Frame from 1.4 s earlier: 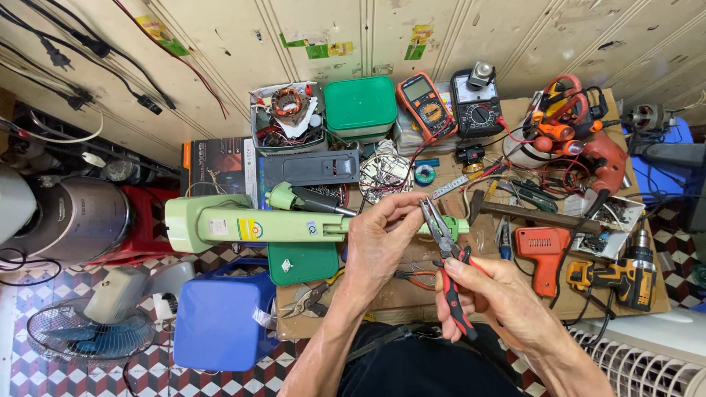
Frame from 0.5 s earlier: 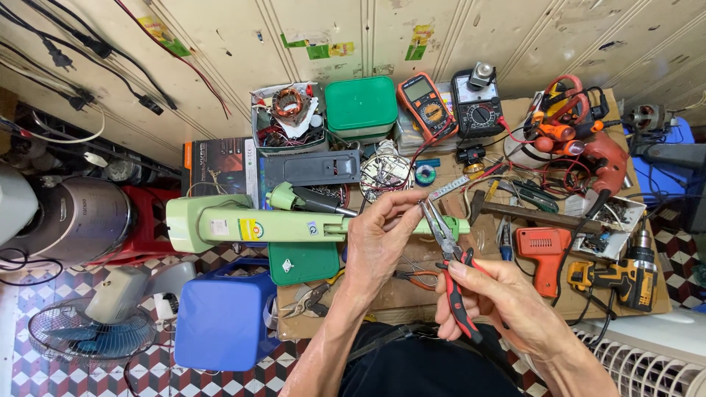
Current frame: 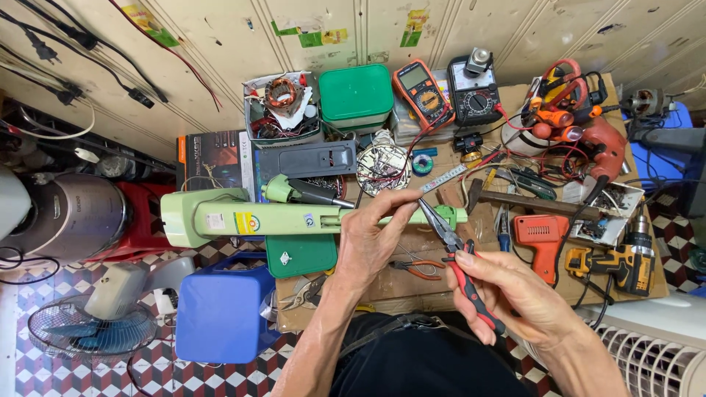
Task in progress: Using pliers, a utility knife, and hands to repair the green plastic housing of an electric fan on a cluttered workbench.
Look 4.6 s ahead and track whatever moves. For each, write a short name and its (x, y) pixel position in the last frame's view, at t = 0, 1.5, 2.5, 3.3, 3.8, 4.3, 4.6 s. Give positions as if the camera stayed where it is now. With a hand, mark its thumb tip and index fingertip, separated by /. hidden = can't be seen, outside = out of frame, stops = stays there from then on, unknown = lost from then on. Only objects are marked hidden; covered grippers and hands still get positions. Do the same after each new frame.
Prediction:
red and black needle-nose pliers: (458, 255) hidden (432, 258) stops
long light green fan stand: (272, 219) (272, 219) (271, 224) (277, 211) (278, 211) (288, 208) (297, 205)
small green plastic fan housing bracket: (449, 216) (449, 216) (449, 216) (464, 204) (491, 204) (536, 196) (524, 199)
small thin metal wire piece: (420, 198) (430, 242) hidden hidden hidden hidden hidden
left hand: (413, 208)/(416, 191) (418, 237)/(425, 239) (427, 240)/(426, 209) (442, 226)/(447, 203) (463, 223)/(444, 206) (466, 217)/(466, 196) (461, 219)/(457, 177)
right hand: (467, 254)/(455, 287) (441, 250)/(438, 232) (464, 245)/(463, 243) (473, 194)/(466, 196) (505, 197)/(500, 201) (552, 193)/(532, 187) (529, 188)/(517, 191)

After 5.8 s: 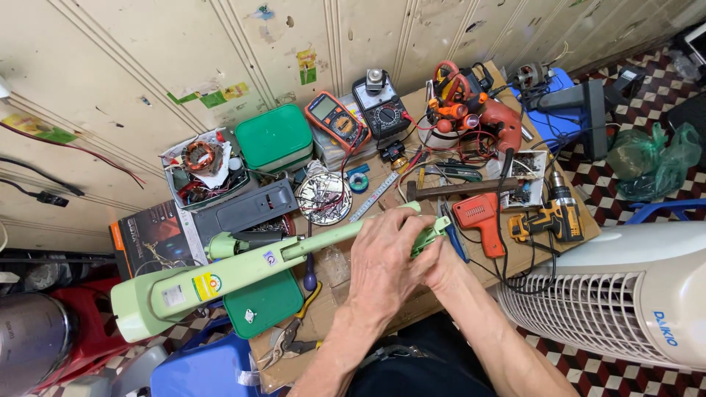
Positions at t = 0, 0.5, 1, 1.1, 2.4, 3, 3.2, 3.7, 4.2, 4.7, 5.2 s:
small green plastic fan housing bracket: (428, 235) (424, 236) (390, 252) (388, 252) (376, 250) (378, 247) (378, 248) (376, 255) (372, 255) (371, 245) (355, 240)
small thin metal wire piece: hidden hidden (400, 206) (398, 207) (385, 227) (388, 230) (388, 229) (387, 233) (384, 236) (400, 236) (389, 256)
left hand: (437, 243)/(428, 219) (436, 241)/(428, 213) (380, 233)/(386, 215) (382, 236)/(385, 215) (380, 240)/(378, 222) (380, 242)/(371, 221) (379, 240)/(374, 222) (381, 240)/(371, 222) (378, 241)/(375, 225) (389, 244)/(383, 228) (384, 256)/(374, 244)
right hand: (404, 219)/(394, 223) (407, 213)/(384, 219) (413, 212)/(408, 194) (408, 215)/(407, 198) (391, 240)/(393, 229) (392, 241)/(393, 230) (394, 241)/(393, 230) (393, 243)/(395, 231) (390, 247)/(392, 239) (406, 246)/(408, 236) (390, 263)/(396, 255)

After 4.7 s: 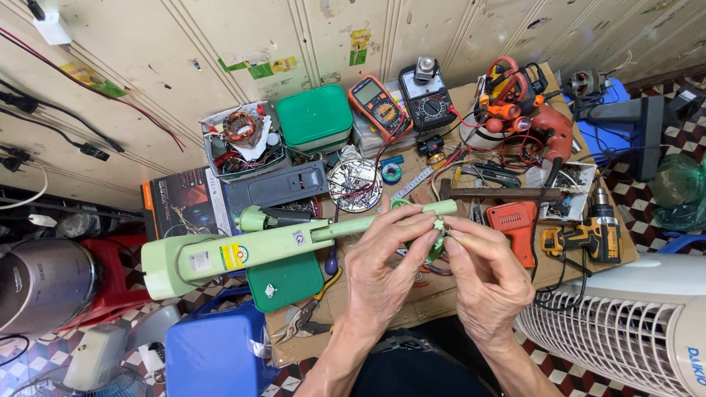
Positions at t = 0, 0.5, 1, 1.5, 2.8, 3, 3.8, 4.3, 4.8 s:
small green plastic fan housing bracket: (430, 236) (416, 228) (428, 259) (416, 264) (342, 303) (342, 305) (457, 250) (428, 275) (454, 242)
green and black utility knife: (499, 175) (499, 175) (499, 175) (499, 175) (499, 175) (499, 175) (499, 175) (499, 175) (457, 180)
small thin metal wire piece: (445, 233) (435, 251) (441, 233) (415, 238) (388, 254) (384, 253) hidden hidden hidden
left hand: (435, 239)/(432, 221) (429, 250)/(422, 236) (410, 240)/(413, 230) (389, 231)/(398, 223) (317, 296)/(326, 285) (319, 295)/(332, 287) (443, 248)/(441, 233) (415, 254)/(415, 250) (453, 230)/(427, 212)
right hand: (450, 243)/(454, 233) (434, 258)/(445, 251) (448, 244)/(455, 235) (424, 248)/(429, 239) (391, 251)/(390, 252) (389, 250)/(388, 250) (451, 266)/(454, 241) (465, 228)/(447, 231) (466, 182)/(463, 178)

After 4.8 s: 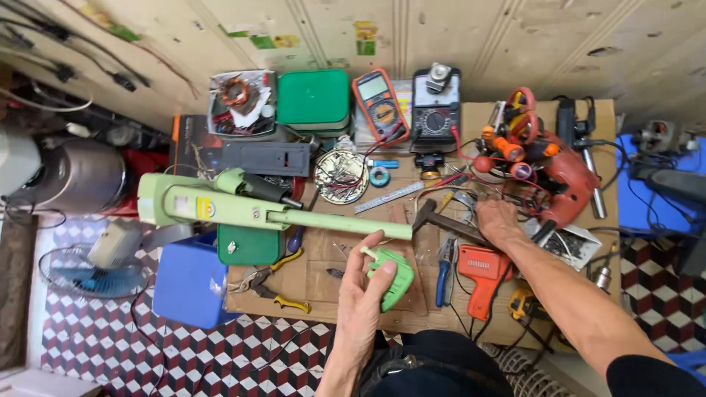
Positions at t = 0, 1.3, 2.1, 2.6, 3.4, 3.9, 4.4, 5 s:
small green plastic fan housing bracket: (390, 276) (361, 266) (351, 281) (352, 277) (342, 277) stops
green and black utility knife: (472, 203) (465, 242) (390, 332) (392, 339) (389, 335) (390, 339) (390, 343) (396, 344)
left hand: (389, 264)/(382, 235) (375, 279)/(367, 237) (368, 294)/(359, 248) (352, 291)/(352, 254) (356, 291)/(357, 265) (353, 292)/(352, 267) (361, 293)/(358, 272) (362, 292)/(355, 267)
right hand: (484, 208)/(483, 202) (472, 249)/(467, 244) (383, 305)/(367, 274) (385, 307)/(368, 277) (390, 299)/(371, 275) stops

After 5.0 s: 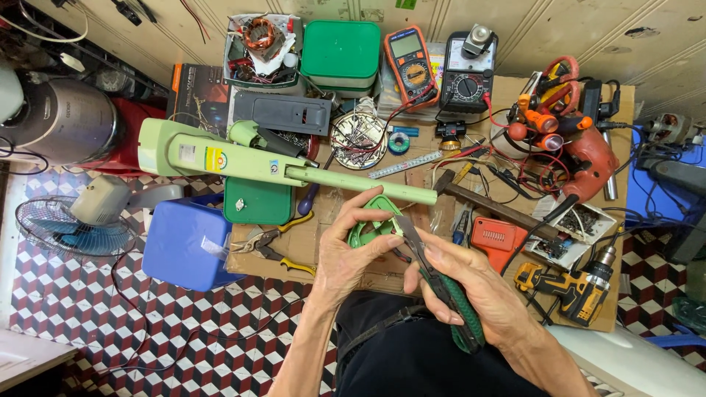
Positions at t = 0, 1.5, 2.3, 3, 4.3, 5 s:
small green plastic fan housing bracket: (375, 222) (362, 216) (354, 206) (357, 209) (365, 216) (368, 215)
green and black utility knife: (443, 289) (443, 289) (444, 286) (437, 275) (447, 278) (447, 279)
left hand: (397, 243)/(390, 217) (392, 242)/(363, 182) (386, 232)/(350, 169) (385, 232)/(354, 167) (390, 233)/(365, 179) (392, 233)/(366, 177)
right hand: (433, 249)/(403, 229) (429, 251)/(407, 229) (429, 255)/(406, 232) (424, 236)/(396, 216) (426, 241)/(402, 221) (427, 243)/(403, 223)

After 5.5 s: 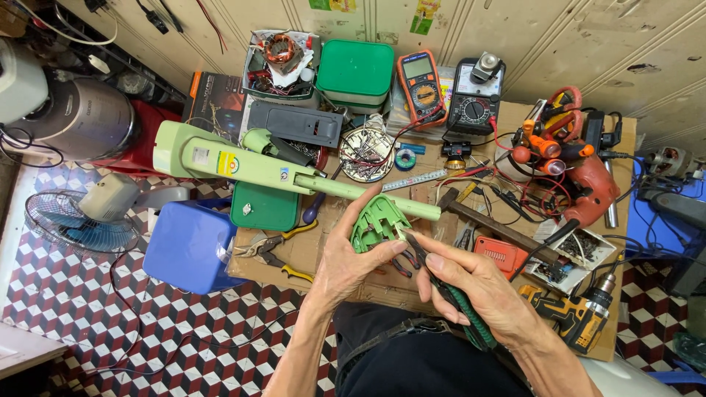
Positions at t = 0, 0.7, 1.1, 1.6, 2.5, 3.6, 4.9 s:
small green plastic fan housing bracket: (379, 224) (384, 225) (384, 221) (379, 219) (382, 218) (381, 220) (391, 214)
green and black utility knife: (453, 294) (456, 302) (450, 301) (453, 301) (458, 302) (460, 304) (464, 310)
left hand: (402, 245)/(378, 185) (407, 255)/(388, 186) (410, 249)/(388, 180) (406, 246)/(378, 178) (409, 247)/(380, 177) (408, 248)/(379, 178) (412, 243)/(389, 172)
right hand: (437, 258)/(411, 236) (443, 262)/(414, 243) (445, 255)/(414, 242) (443, 255)/(414, 234) (445, 258)/(418, 237) (444, 261)/(418, 241) (453, 254)/(419, 233)

